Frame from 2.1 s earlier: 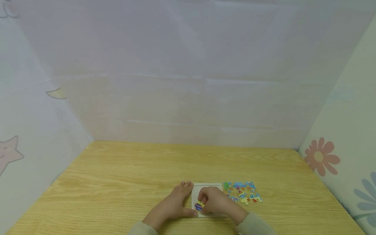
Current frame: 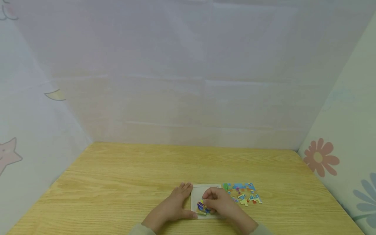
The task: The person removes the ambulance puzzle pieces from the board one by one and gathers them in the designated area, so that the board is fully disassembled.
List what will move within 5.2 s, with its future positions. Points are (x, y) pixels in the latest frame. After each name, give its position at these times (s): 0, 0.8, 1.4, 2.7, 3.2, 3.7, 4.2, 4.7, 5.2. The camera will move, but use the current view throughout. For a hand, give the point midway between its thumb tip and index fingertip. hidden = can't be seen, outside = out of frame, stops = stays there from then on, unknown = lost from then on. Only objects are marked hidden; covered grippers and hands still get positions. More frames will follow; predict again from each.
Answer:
yellow puzzle piece with blue and purple stripes: (202, 206) (211, 204) (219, 204) (234, 210) (234, 212) stops
right hand: (197, 201) (207, 199) (215, 200) (229, 204) (229, 205) (226, 196) (216, 196) (209, 200) (204, 205)

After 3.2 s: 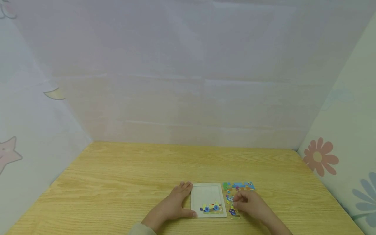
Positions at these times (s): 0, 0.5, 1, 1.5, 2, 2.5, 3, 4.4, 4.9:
right hand: (228, 204) (226, 195) (216, 195) (209, 199) (204, 205) (202, 207) stops

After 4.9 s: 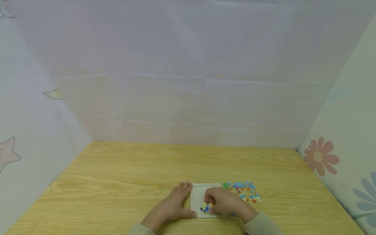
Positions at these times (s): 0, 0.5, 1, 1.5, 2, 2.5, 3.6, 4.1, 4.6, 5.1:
yellow puzzle piece with blue wheel and dark tab: (206, 208) (206, 209) (207, 209) (207, 205) (211, 202) (218, 202) (234, 203) (240, 206) (244, 209) (247, 211)
right hand: (203, 209) (203, 209) (204, 208) (203, 202) (207, 198) (215, 198) (230, 197) (235, 200) (238, 203) (241, 206)

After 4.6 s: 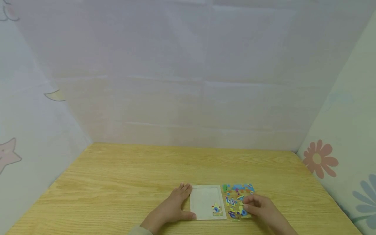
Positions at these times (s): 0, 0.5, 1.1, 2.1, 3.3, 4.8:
right hand: (238, 205) (240, 208) (242, 207) (229, 197) (211, 206) (211, 211)

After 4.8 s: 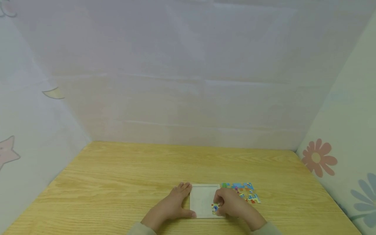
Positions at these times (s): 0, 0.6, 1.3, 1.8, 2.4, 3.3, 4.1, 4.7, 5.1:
yellow puzzle piece with blue wheel and red marks: (216, 208) (216, 208) (217, 207) (217, 206) (220, 201) (232, 199) (252, 204) (259, 208) (259, 210)
right hand: (210, 210) (210, 209) (211, 208) (211, 204) (214, 196) (226, 194) (245, 197) (253, 200) (253, 203)

